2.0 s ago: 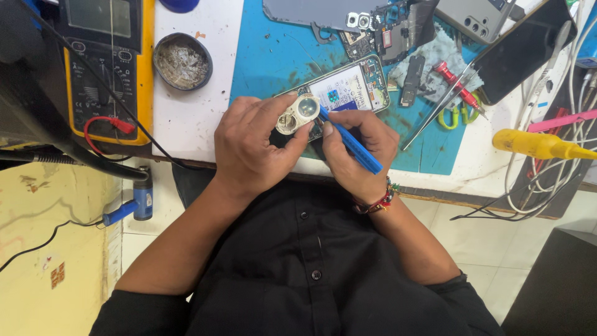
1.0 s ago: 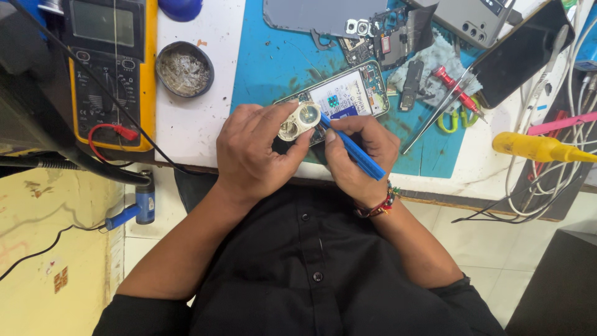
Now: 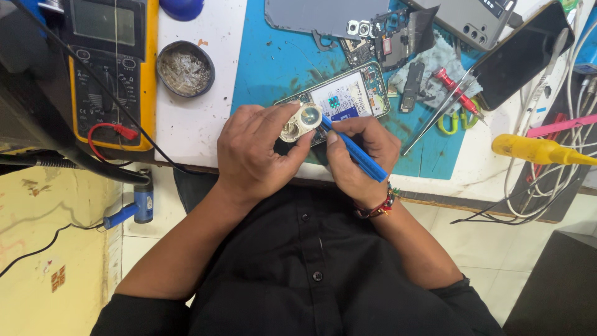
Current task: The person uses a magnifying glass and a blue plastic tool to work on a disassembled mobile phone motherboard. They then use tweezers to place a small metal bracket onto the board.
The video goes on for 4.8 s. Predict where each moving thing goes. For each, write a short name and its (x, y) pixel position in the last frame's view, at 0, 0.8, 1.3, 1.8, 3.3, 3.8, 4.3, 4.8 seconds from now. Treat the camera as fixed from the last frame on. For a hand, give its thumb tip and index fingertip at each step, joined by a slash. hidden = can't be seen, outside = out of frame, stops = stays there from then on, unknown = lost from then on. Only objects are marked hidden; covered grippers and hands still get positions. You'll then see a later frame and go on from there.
white double-lens magnifying loupe: (301, 122) (301, 124) (299, 120) (274, 108) (306, 100) (320, 121) (320, 114) (319, 114)
blue plastic pry tool: (354, 149) (352, 152) (358, 147) (386, 192) (395, 150) (375, 141) (370, 142) (368, 144)
opened phone with exposed motherboard and battery: (332, 105) (332, 105) (332, 105) (332, 105) (347, 111) stops
left hand: (307, 134)/(296, 105) (308, 135)/(296, 106) (306, 132)/(293, 102) (287, 120)/(269, 90) (312, 116)/(302, 82) (326, 132)/(321, 103) (328, 127)/(319, 95) (327, 127)/(319, 96)
right hand: (334, 132)/(339, 128) (333, 133)/(338, 130) (345, 131)/(352, 126) (370, 173)/(376, 165) (385, 139)/(382, 113) (358, 123)/(365, 115) (352, 122)/(357, 122) (349, 124)/(354, 124)

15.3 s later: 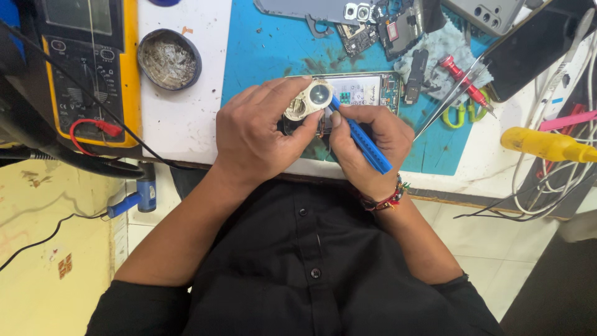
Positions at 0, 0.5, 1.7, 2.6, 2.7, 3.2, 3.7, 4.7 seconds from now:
white double-lens magnifying loupe: (309, 100) (309, 101) (308, 101) (308, 101) (308, 102) (312, 103) (248, 69) (243, 91)
blue plastic pry tool: (360, 135) (359, 134) (358, 134) (360, 135) (359, 136) (364, 136) (406, 181) (379, 180)
left hand: (318, 111)/(309, 80) (319, 111)/(311, 83) (318, 111)/(310, 83) (319, 111)/(309, 82) (319, 112)/(309, 82) (320, 114)/(312, 84) (260, 82)/(247, 45) (325, 158)/(328, 152)
right hand: (338, 114)/(344, 112) (337, 115)/(343, 110) (336, 114)/(343, 109) (336, 115)/(344, 111) (336, 115)/(344, 111) (344, 117)/(351, 113) (400, 152)/(379, 150) (369, 181)/(361, 157)

